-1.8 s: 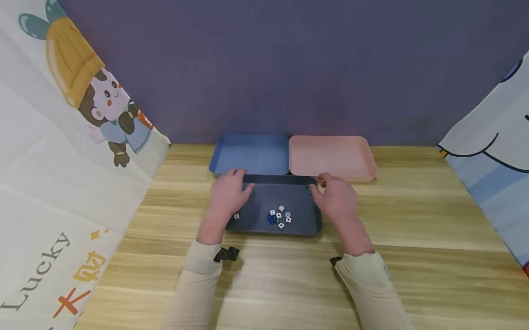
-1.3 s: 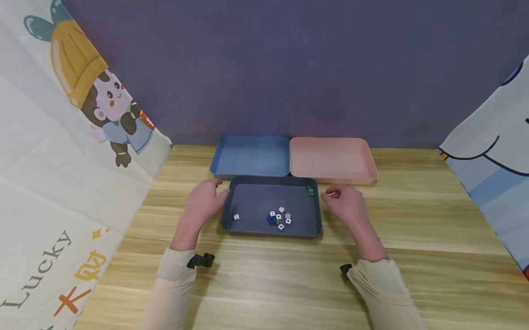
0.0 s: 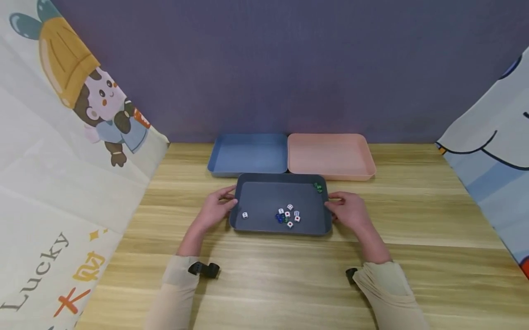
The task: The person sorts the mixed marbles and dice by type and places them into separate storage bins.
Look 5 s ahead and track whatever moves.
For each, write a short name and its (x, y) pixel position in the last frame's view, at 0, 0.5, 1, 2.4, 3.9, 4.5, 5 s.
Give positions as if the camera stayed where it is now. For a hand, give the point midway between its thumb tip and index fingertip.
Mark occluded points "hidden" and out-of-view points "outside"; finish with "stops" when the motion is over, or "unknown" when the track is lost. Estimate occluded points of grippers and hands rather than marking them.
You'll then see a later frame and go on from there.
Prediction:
white die: (245, 214) (245, 214) (245, 214) (245, 214) (254, 204) (279, 168) (304, 138)
right hand: (331, 201) (333, 200) (332, 201) (254, 213) (253, 210) (277, 172) (301, 141)

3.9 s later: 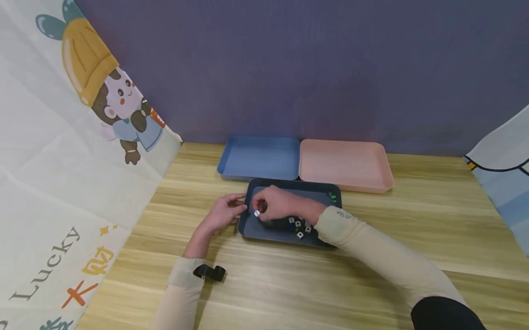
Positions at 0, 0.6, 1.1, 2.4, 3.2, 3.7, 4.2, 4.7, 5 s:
white die: (257, 214) (285, 176) (313, 147) (314, 148) (316, 157) stops
right hand: (259, 216) (287, 179) (314, 147) (316, 148) (316, 149) (311, 160) (300, 193) (297, 217) (296, 223)

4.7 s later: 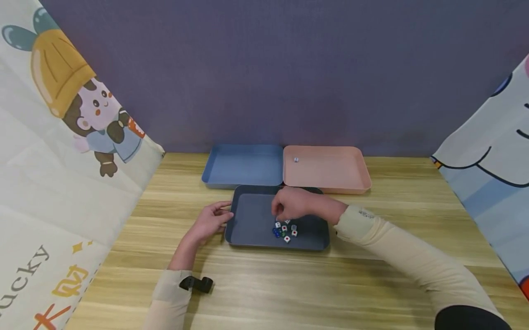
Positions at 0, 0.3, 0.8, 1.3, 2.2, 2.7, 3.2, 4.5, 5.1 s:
white die: (278, 225) (278, 225) (273, 230) (270, 229) (282, 201) (296, 178) (302, 158) stops
right hand: (278, 220) (278, 226) (274, 233) (272, 231) (285, 206) (298, 181) (306, 160) (313, 158) (315, 161)

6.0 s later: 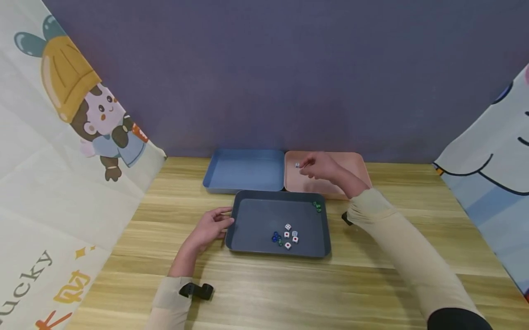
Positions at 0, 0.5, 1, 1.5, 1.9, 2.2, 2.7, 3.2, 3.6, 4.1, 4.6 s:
white die: (288, 226) (288, 226) (288, 226) (288, 226) (288, 227) (285, 227) (279, 222) (288, 211) (294, 196) (303, 174) (308, 164)
right hand: (302, 170) (296, 194) (292, 220) (293, 226) (293, 229) (289, 229) (282, 224) (293, 214) (298, 199) (307, 177) (314, 169)

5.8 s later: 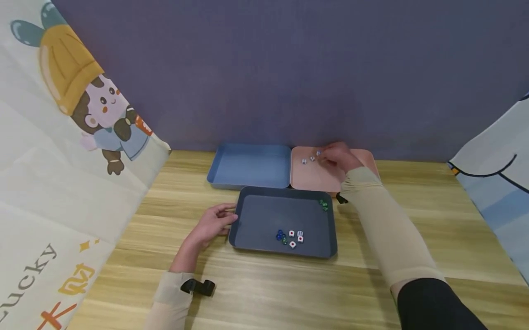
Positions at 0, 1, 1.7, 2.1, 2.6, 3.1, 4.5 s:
white die: (292, 233) (292, 233) (292, 233) (292, 233) (292, 233) (296, 222) (284, 208)
left hand: (238, 212) (236, 213) (234, 214) (239, 209) (246, 204) (243, 204) (240, 203)
right hand: (330, 158) (336, 159) (313, 167) (307, 178) (308, 199) (301, 221) (288, 209)

